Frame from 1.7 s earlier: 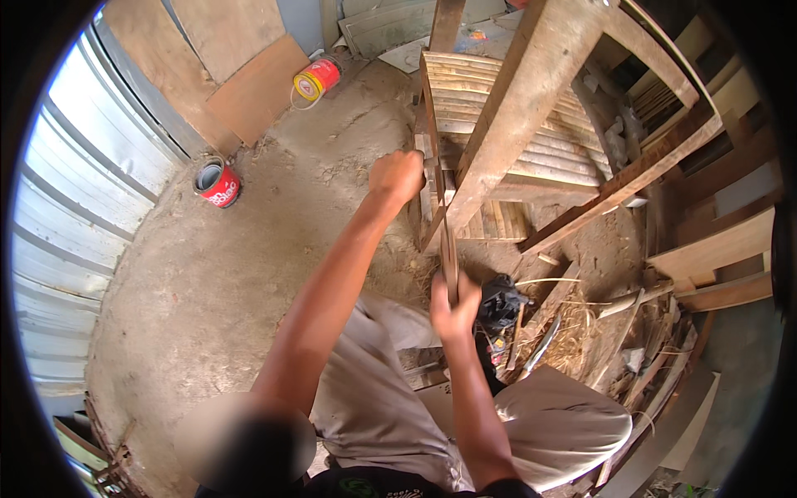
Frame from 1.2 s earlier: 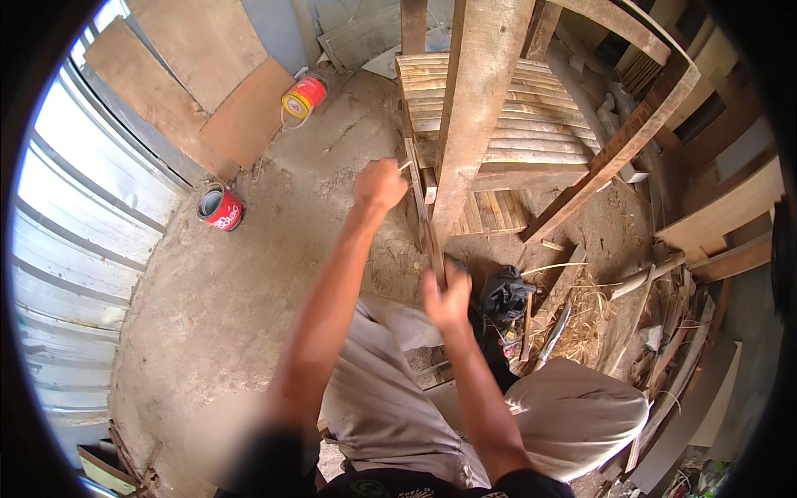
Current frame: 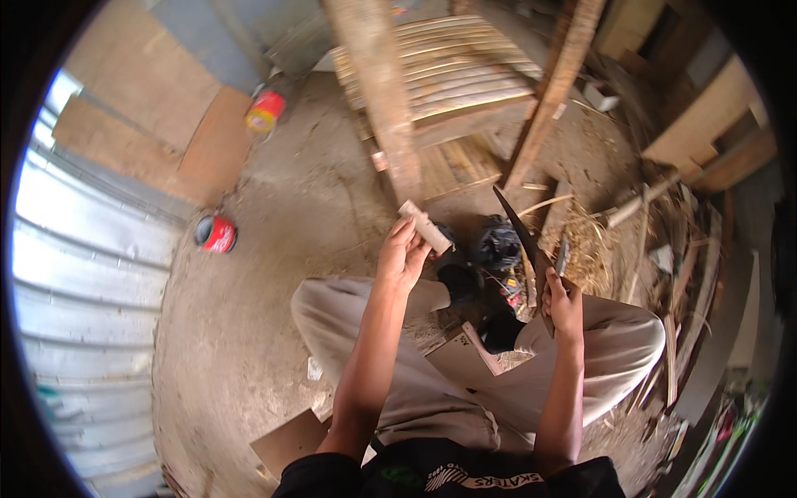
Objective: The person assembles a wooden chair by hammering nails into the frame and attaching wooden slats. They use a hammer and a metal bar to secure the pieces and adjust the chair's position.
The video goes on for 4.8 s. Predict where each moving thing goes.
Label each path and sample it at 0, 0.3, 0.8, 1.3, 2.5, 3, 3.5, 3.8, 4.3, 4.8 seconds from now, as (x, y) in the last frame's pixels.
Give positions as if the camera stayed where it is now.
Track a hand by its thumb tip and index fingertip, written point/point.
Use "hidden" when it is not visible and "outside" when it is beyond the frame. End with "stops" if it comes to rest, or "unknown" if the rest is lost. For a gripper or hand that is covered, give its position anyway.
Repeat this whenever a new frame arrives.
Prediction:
hand saw: (533, 255) (596, 279) (604, 275) (601, 274) stops
small wood offcut: (425, 228) (513, 289) (537, 187) stops
long bamboo slat: (638, 261) (638, 261) (638, 261) (638, 261) (638, 261) (636, 282) (635, 273) (664, 235) (649, 142) (487, 114)
left hand: (407, 218)/(412, 213) (510, 286)/(510, 251) (352, 119)/(326, 117) (353, 73)/(348, 73) (399, 169)/(372, 151) (463, 226)/(462, 210) (457, 258)/(460, 249) (465, 261)/(467, 252) (445, 249)/(446, 242) (382, 194)/(383, 182)
right hand: (549, 271)/(545, 290) (578, 302)/(569, 312) (576, 289)/(578, 294) (550, 280)/(567, 273) (559, 277)/(555, 281) (616, 296)/(624, 302) (610, 297)/(614, 306) (641, 255)/(642, 265) (639, 131)/(638, 125) (467, 114)/(480, 105)

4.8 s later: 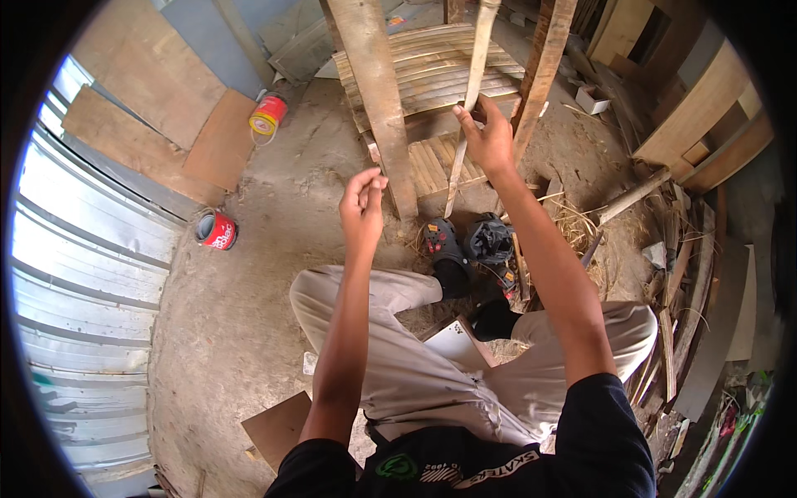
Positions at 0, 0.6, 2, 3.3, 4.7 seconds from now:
long bamboo slat: (471, 106) (433, 39) (393, 11) outside outside
left hand: (377, 182)/(378, 171) (395, 63)/(381, 35) (395, 29)/(377, 16) outside outside
right hand: (454, 109)/(467, 102) (412, 130)/(429, 117) (407, 128)/(411, 119) (405, 127)/(408, 118) (397, 193)/(423, 171)

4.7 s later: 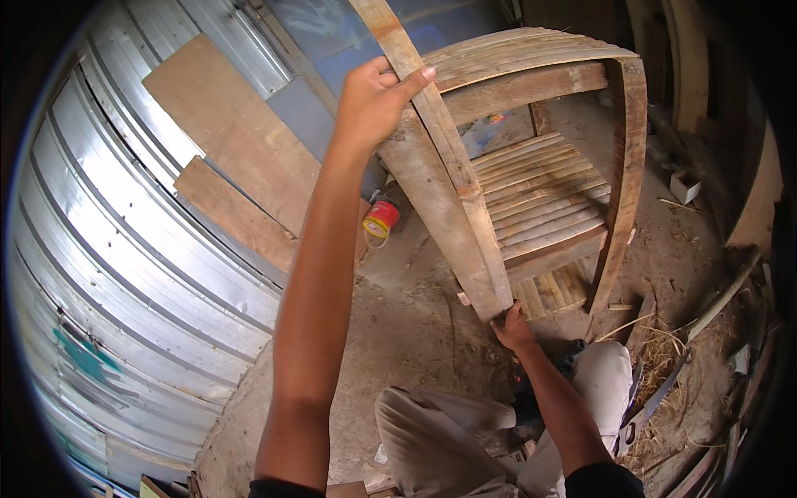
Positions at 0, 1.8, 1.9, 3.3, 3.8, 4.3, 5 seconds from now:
long bamboo slat: (451, 149) (442, 183) (443, 179) (560, 165) (579, 154) (628, 152) (575, 158)
left hand: (434, 73)/(422, 72) (404, 61)/(381, 60) (405, 60)/(386, 60) (473, 262)/(466, 252) (480, 259)/(459, 249) (485, 267)/(453, 245) (476, 266)/(452, 244)
right hand: (490, 322)/(518, 299) (493, 322)/(514, 317) (493, 321)/(514, 316) (510, 322)/(526, 298) (536, 308)/(536, 303) (533, 313)/(542, 305) (492, 320)/(519, 299)

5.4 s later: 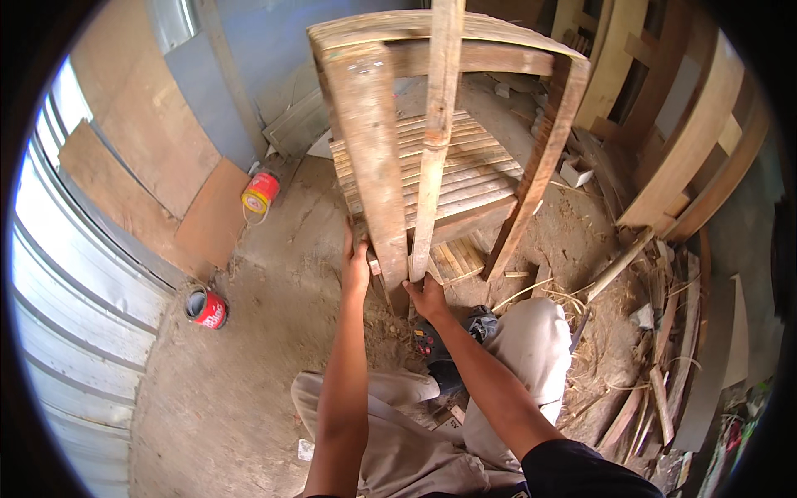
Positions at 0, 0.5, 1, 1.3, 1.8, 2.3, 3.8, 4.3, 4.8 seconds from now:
wooden chair frame with slats: (442, 168) (438, 170) (435, 169) (403, 165) (383, 169) (372, 169) (375, 183) (365, 176) (364, 174)
long bamboo slat: (435, 149) (539, 181) (593, 162) (546, 150) (535, 174) (569, 181) (568, 191) (539, 178) (515, 166)
left hand: (368, 234)/(357, 219) (326, 177)/(338, 175) (337, 207)/(349, 227) (274, 184)/(280, 179) (256, 167)/(243, 178) (478, 127)/(432, 105) (261, 141)/(235, 132) (236, 109)/(231, 115) (238, 118)/(228, 128)
right hand: (404, 280)/(417, 272) (505, 194)/(501, 194) (580, 147)/(565, 154) (532, 137)/(518, 162) (529, 166)/(509, 188) (558, 170)/(541, 187) (557, 197)/(540, 211) (529, 183)/(517, 194) (504, 178)/(496, 188)

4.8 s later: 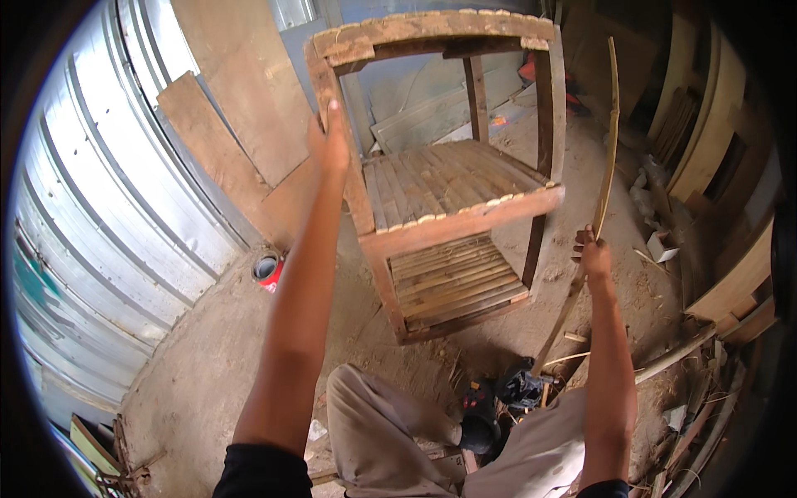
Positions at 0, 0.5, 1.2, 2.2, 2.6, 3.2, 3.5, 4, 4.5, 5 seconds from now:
wooden chair frame with slats: (451, 184) (451, 200) (456, 203) (454, 207) (454, 205) (456, 210) (454, 210) (464, 213) stops
long bamboo slat: (601, 212) (593, 213) (656, 215) (604, 197) (597, 196) (604, 207) (604, 217) (522, 229) (441, 221) (404, 186)
left hand: (335, 101)/(327, 109) (331, 154)/(325, 148) (348, 210)/(350, 201) (343, 235)/(354, 230) (340, 240)/(356, 235) (349, 238)/(361, 232) (352, 234)/(362, 226) (442, 237)/(436, 196) (417, 276)/(415, 264) (397, 279)/(392, 271)
right hand: (588, 223)/(579, 232) (586, 204)/(575, 227) (638, 218)/(626, 227) (596, 181)/(589, 193) (599, 176)/(586, 188) (604, 187)/(605, 196) (608, 192)/(614, 185) (467, 296)/(484, 277) (409, 312)/(423, 303) (400, 315)/(418, 312)

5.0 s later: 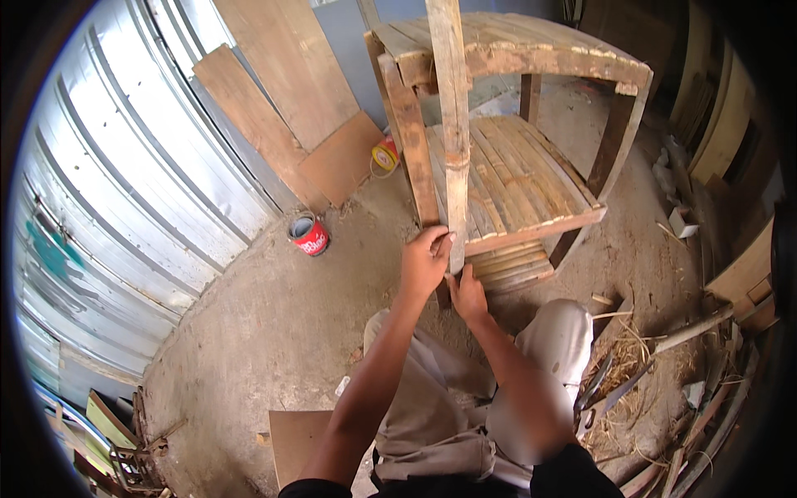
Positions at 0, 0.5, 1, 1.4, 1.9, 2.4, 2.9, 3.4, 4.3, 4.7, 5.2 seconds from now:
long bamboo slat: (456, 156) (450, 164) (438, 167) (432, 172) (417, 177) (471, 181) (592, 147) (589, 142) (582, 139) (582, 145) (581, 154)
left hand: (453, 237)/(448, 230) (447, 236)/(443, 231) (445, 199)/(389, 166) (458, 200)/(401, 158) (462, 193)/(400, 161) (500, 214)/(464, 177) (603, 183)/(602, 180) (600, 175)/(602, 170) (604, 165)/(602, 160) (603, 165)/(600, 163) (593, 190)/(586, 190)
right hand: (446, 275)/(462, 273) (446, 274)/(462, 273) (447, 275)/(463, 276) (446, 277)/(461, 278) (444, 279)/(458, 279) (466, 280)/(480, 279) (563, 255)/(575, 251) (553, 242)/(564, 240) (559, 261)/(567, 256) (548, 259)/(558, 254) (548, 253)/(558, 254)

